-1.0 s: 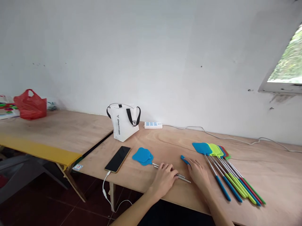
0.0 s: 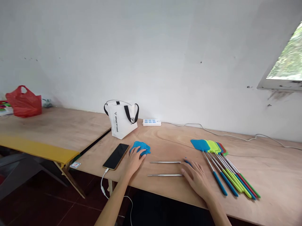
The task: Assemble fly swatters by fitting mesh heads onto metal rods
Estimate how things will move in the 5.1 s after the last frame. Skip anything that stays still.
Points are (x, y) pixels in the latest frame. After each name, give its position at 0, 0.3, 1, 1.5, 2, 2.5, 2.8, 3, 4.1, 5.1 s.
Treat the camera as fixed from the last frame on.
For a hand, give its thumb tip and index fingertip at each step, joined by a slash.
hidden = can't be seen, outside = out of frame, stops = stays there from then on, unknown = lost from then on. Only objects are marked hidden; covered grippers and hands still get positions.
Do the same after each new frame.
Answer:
thin metal rod: (166, 175) (167, 174) (167, 164) (165, 164) (167, 166) (168, 169) (167, 170) (167, 169) (164, 166) (164, 166)
blue handle grip: (189, 164) (189, 165) (188, 166) (184, 166) (183, 167) (178, 171) (177, 171) (176, 171) (175, 167) (175, 167)
blue handle grip: (188, 163) (190, 162) (190, 162) (190, 162) (190, 162) (190, 162) (190, 162) (190, 162) (186, 165) (175, 165)
left hand: (144, 155)/(145, 151) (162, 163)/(162, 158) (162, 164)/(163, 163) (161, 163)/(161, 165) (163, 165)/(163, 167) (165, 168)/(165, 169) (165, 171)/(165, 170) (165, 170)/(165, 169) (162, 166)/(165, 166) (163, 165)/(168, 167)
right hand: (184, 171)/(181, 164) (182, 172)/(181, 171) (189, 167)/(188, 165) (188, 168)/(185, 168) (187, 168)/(183, 166) (181, 172)/(176, 168) (179, 172)/(175, 170) (180, 171)/(177, 169) (191, 168)/(188, 168) (182, 168)/(177, 163)

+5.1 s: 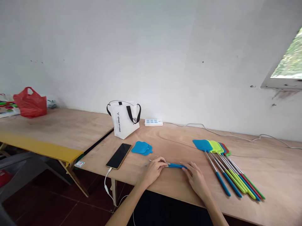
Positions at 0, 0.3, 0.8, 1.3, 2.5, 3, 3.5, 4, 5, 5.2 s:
blue handle grip: (176, 167) (176, 167) (178, 168) (178, 167) (182, 166) (182, 167) (182, 167) (182, 167) (186, 169) (186, 169)
left hand: (165, 165)/(170, 167) (165, 164)/(167, 165) (161, 166)/(168, 165) (159, 164)/(165, 163) (159, 164)/(165, 162) (160, 164)/(164, 161) (160, 164)/(165, 162) (159, 164)/(165, 162) (149, 154)/(150, 151) (151, 154)/(150, 154)
right hand: (184, 168)/(179, 163) (188, 167)/(181, 161) (187, 167)/(181, 166) (184, 169)/(182, 169) (187, 168)/(185, 167) (188, 169)/(184, 167) (187, 168)/(185, 167) (187, 168)/(184, 167) (185, 169)/(183, 169) (185, 169)/(183, 169)

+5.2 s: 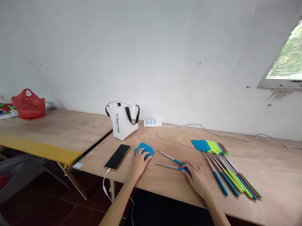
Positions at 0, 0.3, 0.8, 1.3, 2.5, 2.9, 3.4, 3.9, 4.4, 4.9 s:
blue mesh swatter head: (144, 149) (144, 149) (143, 149) (144, 149) (148, 149) (148, 150) (148, 148) (149, 145) stops
thin metal rod: (168, 166) (168, 166) (168, 165) (172, 158) (171, 158) (171, 158) (171, 159) (172, 157) (174, 157) (172, 158)
blue handle grip: (184, 169) (184, 169) (185, 168) (188, 164) (187, 164) (187, 164) (186, 164) (187, 164) (190, 164) (187, 165)
left hand: (150, 155)/(149, 154) (151, 157)/(147, 152) (149, 158)/(147, 151) (143, 154)/(151, 145) (143, 156)/(154, 146) (141, 157)/(154, 147) (143, 156)/(155, 152) (149, 153)/(155, 150) (155, 154)/(153, 146) (151, 148)/(150, 146)
right hand: (183, 169)/(182, 170) (183, 169)/(182, 170) (185, 168)/(184, 169) (188, 166)/(186, 166) (187, 167)/(183, 165) (187, 167)/(183, 166) (187, 168)/(182, 164) (188, 167)/(183, 163) (188, 166)/(185, 163) (186, 168)/(182, 164)

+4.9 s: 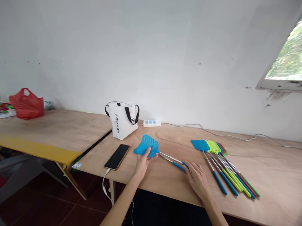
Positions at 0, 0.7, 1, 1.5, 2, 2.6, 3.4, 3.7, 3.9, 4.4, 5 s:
blue mesh swatter head: (150, 146) (157, 152) (156, 153) (157, 156) (147, 147) (144, 147) (144, 153) stops
blue mesh swatter head: (140, 149) (140, 149) (140, 149) (140, 149) (140, 149) (140, 149) (142, 146) (141, 146) (141, 146) (139, 144) (143, 139)
thin metal rod: (171, 158) (176, 165) (175, 165) (175, 166) (167, 160) (163, 158) (160, 162) stops
thin metal rod: (166, 159) (166, 159) (166, 159) (166, 159) (166, 159) (166, 159) (165, 155) (173, 156) (179, 155) stops
blue handle grip: (186, 165) (203, 181) (201, 181) (201, 182) (180, 168) (177, 168) stops
blue handle grip: (180, 168) (180, 168) (180, 168) (180, 168) (180, 168) (180, 168) (178, 163) (187, 165) (191, 166) (191, 167) (193, 165)
left hand: (151, 148)/(150, 146) (162, 155)/(165, 162) (165, 158)/(170, 161) (170, 165)/(169, 169) (162, 156)/(161, 158) (159, 155)/(160, 160) (139, 153)/(139, 149) (135, 153)/(138, 149) (134, 155)/(137, 149) (136, 152)/(137, 148) (145, 144)/(140, 136)
right hand: (185, 167)/(182, 163) (181, 169)/(177, 166) (180, 170)/(174, 164) (177, 171)/(172, 164) (175, 170)/(172, 166) (176, 169)/(173, 165) (179, 167)/(176, 167) (188, 166)/(187, 168) (191, 166)/(190, 166) (192, 166)/(191, 166) (195, 168)/(191, 164)

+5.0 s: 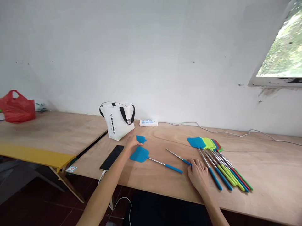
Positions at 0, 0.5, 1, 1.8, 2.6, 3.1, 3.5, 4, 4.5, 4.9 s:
blue mesh swatter head: (139, 139) (142, 138) (144, 145) (148, 148) (149, 149) (149, 148) (149, 148) (149, 150) (150, 151) (147, 155)
thin metal rod: (175, 154) (175, 158) (175, 155) (168, 158) (168, 158) (169, 158) (169, 158) (170, 157) (172, 159) (169, 163)
left hand: (142, 144)/(137, 136) (144, 145)/(138, 133) (146, 147)/(144, 151) (150, 150)/(147, 153) (151, 151)/(149, 153) (151, 151)/(149, 155) (151, 151)/(150, 155) (155, 153)/(152, 158) (155, 156)/(151, 160) (152, 162)/(146, 165)
right hand: (191, 166)/(187, 162) (185, 164)/(186, 166) (188, 163)/(184, 160) (181, 164)/(176, 161) (180, 165)/(176, 163) (180, 166)/(175, 164) (180, 166)/(176, 164) (183, 165)/(177, 161) (185, 165)/(179, 160) (181, 169)/(175, 165)

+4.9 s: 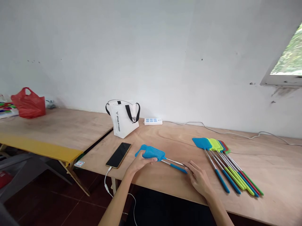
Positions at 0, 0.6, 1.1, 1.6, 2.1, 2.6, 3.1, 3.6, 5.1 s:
blue mesh swatter head: (141, 151) (141, 151) (141, 151) (141, 151) (141, 151) (141, 151) (141, 151) (141, 151) (146, 158)
blue mesh swatter head: (154, 153) (161, 162) (161, 164) (161, 161) (160, 162) (159, 160) (150, 149) (147, 149) (150, 149)
thin metal rod: (176, 162) (182, 170) (181, 172) (184, 171) (183, 173) (178, 171) (169, 156) (164, 155) (166, 154)
blue handle grip: (178, 168) (178, 168) (178, 168) (178, 168) (178, 168) (178, 168) (178, 168) (178, 168) (182, 163)
blue handle grip: hidden (210, 182) (208, 181) (213, 180) (213, 188) (206, 186) (187, 163) (181, 162) (183, 158)
left hand: (158, 160)/(151, 163) (165, 163)/(163, 162) (164, 167)/(159, 164) (162, 156)/(157, 163) (162, 156)/(160, 159) (161, 155)/(157, 160) (148, 148)/(144, 145) (144, 148)/(143, 148) (145, 151)/(146, 149)
right hand: (187, 168)/(180, 164) (179, 171)/(175, 168) (178, 172)/(172, 170) (179, 169)/(175, 168) (178, 171)/(173, 168) (176, 170)/(172, 166) (188, 165)/(186, 165) (187, 165)/(183, 164) (198, 168)/(190, 158)

